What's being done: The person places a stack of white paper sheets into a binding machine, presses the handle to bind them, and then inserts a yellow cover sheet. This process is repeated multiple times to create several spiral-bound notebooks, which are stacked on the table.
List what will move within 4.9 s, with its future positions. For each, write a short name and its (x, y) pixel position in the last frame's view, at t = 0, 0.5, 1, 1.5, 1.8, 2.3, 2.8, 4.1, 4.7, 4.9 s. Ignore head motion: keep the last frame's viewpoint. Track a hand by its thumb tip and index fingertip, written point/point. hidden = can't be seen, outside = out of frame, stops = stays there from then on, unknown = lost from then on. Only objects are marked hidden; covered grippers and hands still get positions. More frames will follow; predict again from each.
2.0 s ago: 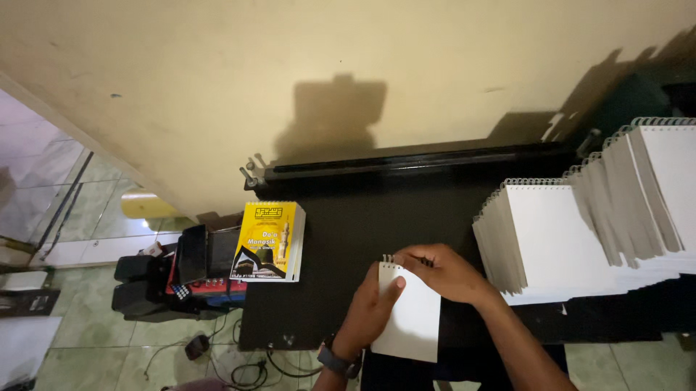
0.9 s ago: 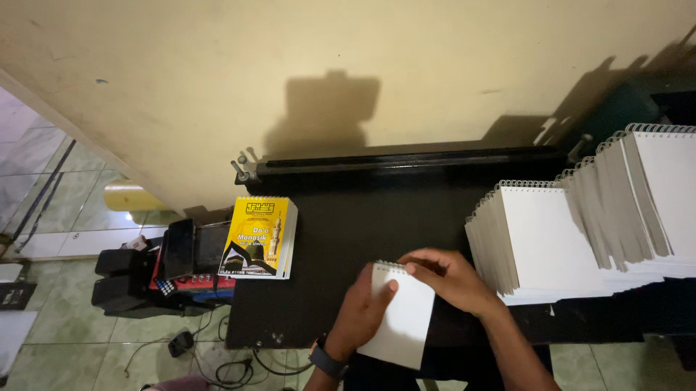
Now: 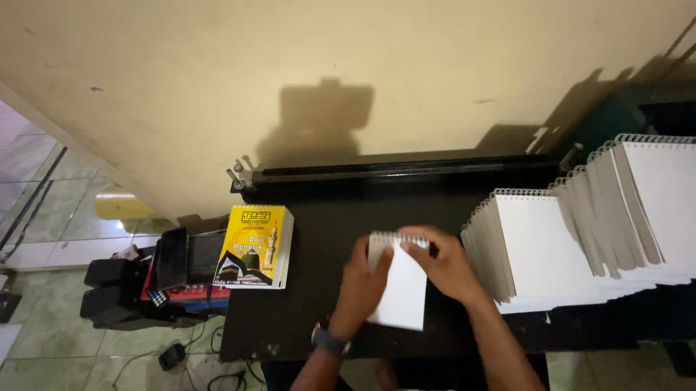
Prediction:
spiral notebook with white pages and yellow cover: (397, 280) (392, 229) (391, 221) (387, 210) (390, 208) stops
left hand: (388, 252)/(380, 242) (375, 186)/(371, 189) (403, 245)/(385, 210) (396, 248)/(389, 207) (396, 246)/(389, 205) (383, 240)/(379, 215) (379, 242)/(377, 218) (380, 238)/(377, 213) stops
right hand: (404, 245)/(399, 234) (404, 190)/(405, 183) (400, 189)/(410, 183) (401, 202)/(409, 189) (400, 224)/(400, 208) (404, 239)/(398, 221) (407, 243)/(403, 224) stops

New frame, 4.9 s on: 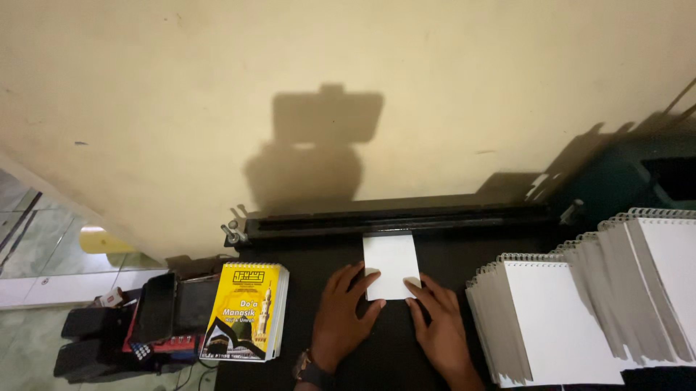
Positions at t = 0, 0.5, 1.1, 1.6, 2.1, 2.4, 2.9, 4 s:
spiral notebook with white pages and yellow cover: (390, 265) (391, 271) (393, 340) (411, 327) (401, 344) (400, 346) (399, 345) (393, 345)
left hand: (382, 301)/(378, 274) (377, 299)/(378, 285) (376, 339)/(366, 322) (385, 338)/(370, 316) (363, 335)/(365, 315) (364, 337)/(362, 330) (362, 330)/(349, 353) (355, 333)/(357, 324)
right hand: (409, 304)/(407, 282) (411, 294)/(424, 272) (418, 334)/(416, 312) (431, 332)/(429, 309) (419, 345)/(418, 316) (414, 343)/(421, 316) (415, 342)/(423, 316) (406, 349)/(413, 328)

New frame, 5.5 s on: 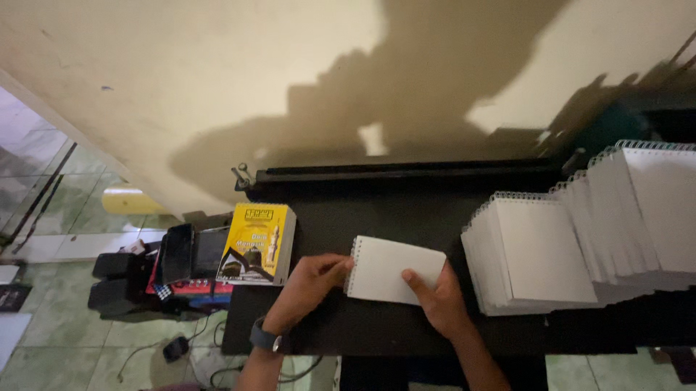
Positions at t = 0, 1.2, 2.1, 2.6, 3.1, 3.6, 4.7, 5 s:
spiral notebook with white pages and yellow cover: (395, 272) (396, 270) (370, 274) (367, 284) (376, 310) (385, 301) (248, 246) (252, 240)
left hand: (351, 264)/(358, 273) (361, 280)/(353, 277) (370, 252)/(349, 235) (361, 259)/(376, 248) (368, 298)/(383, 276) (337, 307)/(339, 284) (286, 251)/(231, 217) (281, 249)/(232, 204)
right hand: (407, 273)/(417, 256) (404, 273)/(422, 269) (377, 328)/(381, 288) (422, 276)/(422, 260) (391, 281)/(392, 269) (404, 301)/(407, 285) (373, 317)/(370, 298) (370, 323)/(366, 311)

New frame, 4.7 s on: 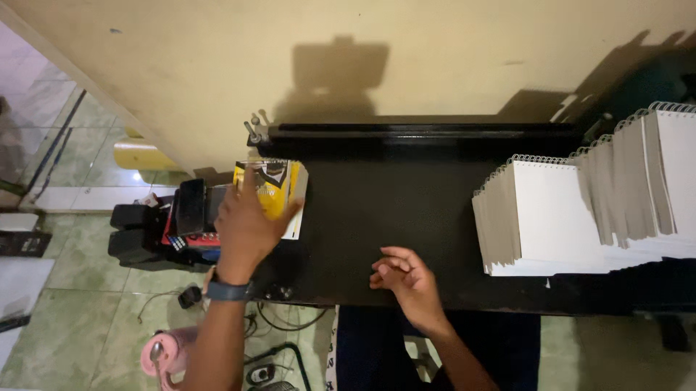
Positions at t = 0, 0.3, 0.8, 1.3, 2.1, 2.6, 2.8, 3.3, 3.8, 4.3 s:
spiral notebook with white pages: (556, 210) (556, 210) (556, 210) (529, 226) (403, 275) (397, 265) (398, 254) (396, 189) (396, 188) (400, 170)
left hand: (302, 201)/(248, 166) (296, 200)/(249, 153) (295, 200)/(249, 158) (364, 213)/(347, 180) (401, 259)/(395, 249) (396, 246)/(391, 231) (405, 229)/(396, 224) (393, 149)/(382, 148) (402, 231)/(404, 194) (403, 198)/(409, 174)
right hand: (384, 268)/(381, 251) (381, 273)/(376, 262) (386, 277)/(381, 266) (494, 250)/(510, 215) (407, 234)/(400, 231) (415, 231)/(409, 225) (415, 216)/(408, 207) (406, 156)/(410, 144) (406, 159)/(409, 150) (420, 158)/(426, 148)

